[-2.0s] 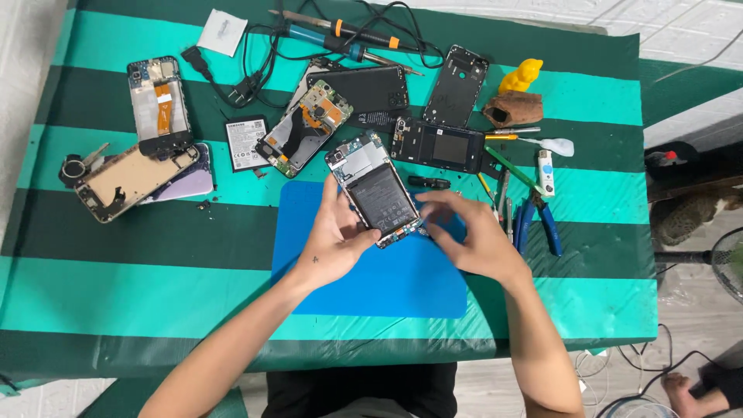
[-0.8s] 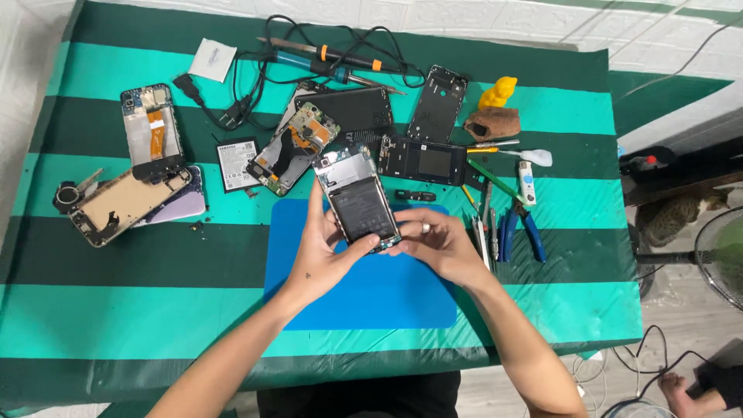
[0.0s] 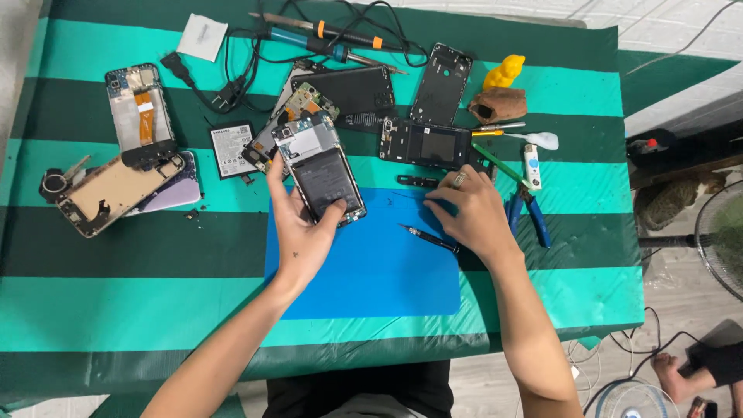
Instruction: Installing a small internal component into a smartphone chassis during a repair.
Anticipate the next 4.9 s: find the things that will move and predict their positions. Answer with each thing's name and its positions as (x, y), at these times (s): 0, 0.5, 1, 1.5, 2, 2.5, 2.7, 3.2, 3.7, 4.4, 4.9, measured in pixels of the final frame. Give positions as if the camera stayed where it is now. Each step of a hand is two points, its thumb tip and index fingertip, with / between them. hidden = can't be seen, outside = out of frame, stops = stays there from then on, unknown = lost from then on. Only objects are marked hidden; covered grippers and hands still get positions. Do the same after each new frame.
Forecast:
open smartphone chassis with black battery: (319, 171) (325, 176) (330, 178) (329, 179) (332, 180) (336, 182) (338, 182) (360, 187) (373, 189) stops
thin black antenna cable: (409, 197) (409, 197) (409, 197) (409, 197) (406, 198) (405, 195) (416, 186) (424, 202) stops
left hand: (340, 204)/(280, 151) (343, 208)/(288, 151) (346, 211)/(295, 154) (345, 211)/(292, 156) (348, 212)/(296, 156) (351, 213)/(301, 157) (358, 220)/(302, 159) (370, 238)/(325, 154) (377, 245)/(337, 156) (376, 243)/(339, 155) (387, 249)/(338, 154)
right hand: (431, 201)/(431, 199) (438, 203)/(436, 199) (433, 196)/(438, 195) (431, 196)/(430, 195) (407, 194)/(405, 195) (406, 191)/(405, 194) (412, 185)/(413, 184) (423, 203)/(426, 171) (419, 207)/(422, 181) (423, 209)/(427, 187) (418, 211)/(429, 195)

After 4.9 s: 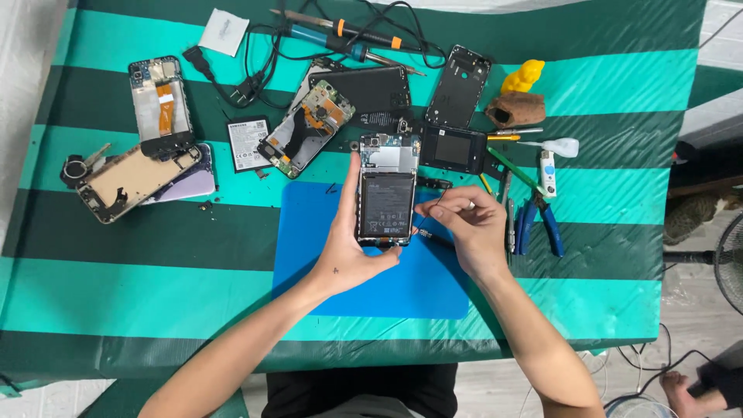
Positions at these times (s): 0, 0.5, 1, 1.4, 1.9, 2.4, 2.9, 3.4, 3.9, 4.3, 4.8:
open smartphone chassis with black battery: (387, 190) (386, 189) (384, 189) (383, 189) (383, 191) (377, 184) (372, 205) (364, 212) (360, 210) stops
thin black antenna cable: (433, 204) (432, 203) (433, 204) (432, 204) (432, 207) (443, 206) (433, 217) (401, 238) (399, 237) (398, 236) (393, 234)
left hand: (398, 249)/(352, 151) (394, 246)/(350, 150) (395, 244)/(348, 148) (394, 246)/(347, 149) (394, 249)/(347, 151) (397, 241)/(372, 178) (381, 213)/(367, 179) (377, 210)/(366, 188) (385, 211)/(370, 187) stops
right hand: (431, 211)/(443, 195) (432, 209)/(445, 198) (432, 210)/(447, 202) (432, 210)/(448, 201) (432, 213)/(446, 198) (447, 207)/(449, 199) (429, 219)/(443, 221) (408, 239)/(408, 252) (405, 234)/(405, 248) (397, 237)/(399, 250) (392, 231)/(395, 240)

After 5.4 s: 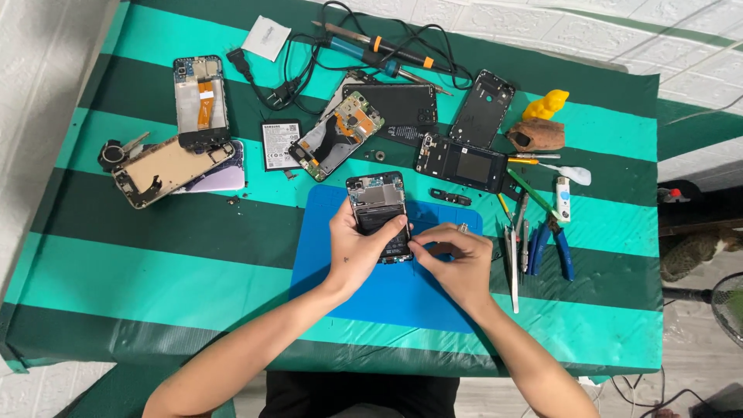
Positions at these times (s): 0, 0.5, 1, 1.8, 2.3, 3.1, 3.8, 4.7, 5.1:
open smartphone chassis with black battery: (380, 217) (376, 215) (378, 217) (392, 227) (389, 231) stops
left hand: (413, 220)/(395, 198) (405, 218)/(389, 198) (409, 220)/(392, 199) (414, 230)/(402, 206) (412, 233)/(402, 213) (408, 233)/(401, 215) (409, 234)/(403, 216) (410, 240)/(402, 223) (408, 240)/(402, 221)
right hand: (412, 244)/(416, 241) (410, 266)/(420, 249) (430, 248)/(432, 236) (424, 243)/(427, 245) (423, 247)/(427, 251) (423, 249)/(427, 254) (422, 250)/(427, 254) (422, 256)/(428, 262) (422, 256)/(425, 262)

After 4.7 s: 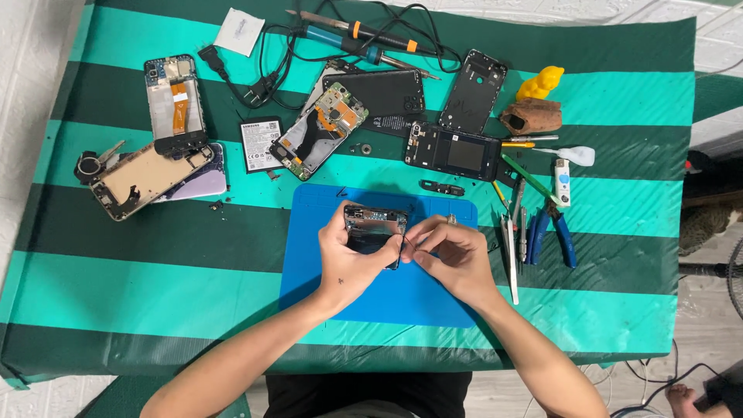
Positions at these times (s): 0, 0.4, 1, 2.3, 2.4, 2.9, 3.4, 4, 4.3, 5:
open smartphone chassis with black battery: (374, 235) (373, 233) (374, 233) (372, 235) (371, 236) (358, 221) (353, 215) (372, 212) (388, 207) (429, 259)
thin black antenna cable: (404, 243) (404, 243) (403, 241) (401, 246) (400, 246) (393, 234) (388, 225) hidden hidden hidden
left hand: (397, 237)/(387, 220) (396, 237)/(387, 219) (397, 236)/(389, 220) (396, 241)/(387, 229) (395, 241)/(386, 228) (375, 212)/(366, 201) (370, 203)/(356, 193) (368, 196)/(357, 192) (374, 199)/(365, 193) (405, 238)/(407, 226)
right hand: (412, 252)/(418, 258) (412, 253)/(415, 258) (413, 253)/(417, 258) (410, 255)/(416, 260) (407, 256)/(412, 260) (404, 247)/(404, 243) (401, 244)/(400, 239) (417, 219)/(427, 194) (424, 220)/(430, 214) (429, 235)/(427, 235)

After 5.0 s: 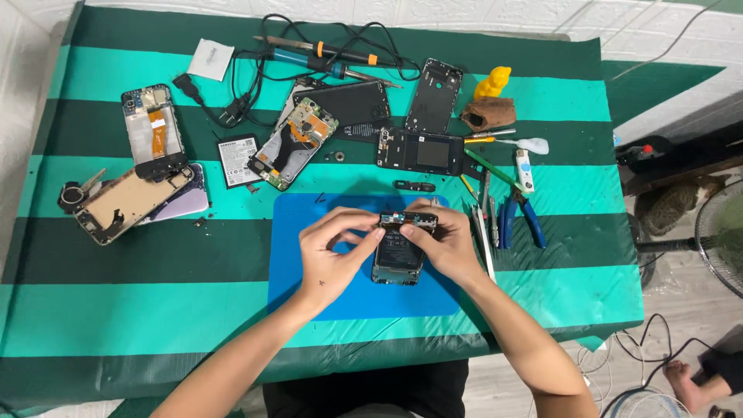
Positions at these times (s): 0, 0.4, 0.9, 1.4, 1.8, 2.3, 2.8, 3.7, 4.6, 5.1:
left hand: (379, 230)/(379, 218) (377, 228)/(380, 224) (376, 230)/(377, 226) (380, 242)/(380, 230) (381, 248)/(381, 238) (381, 241)/(381, 241) (378, 238)/(382, 241) (374, 242)/(382, 241) (378, 243)/(379, 237) (377, 237)/(379, 228)
right hand: (401, 226)/(400, 226) (400, 229)/(394, 225) (398, 235)/(396, 232) (398, 241)/(394, 236) (397, 252)/(394, 243) (398, 248)/(396, 240) (396, 248)/(394, 240) (395, 251)/(393, 244) (394, 249)/(392, 242) (396, 243)/(394, 237)

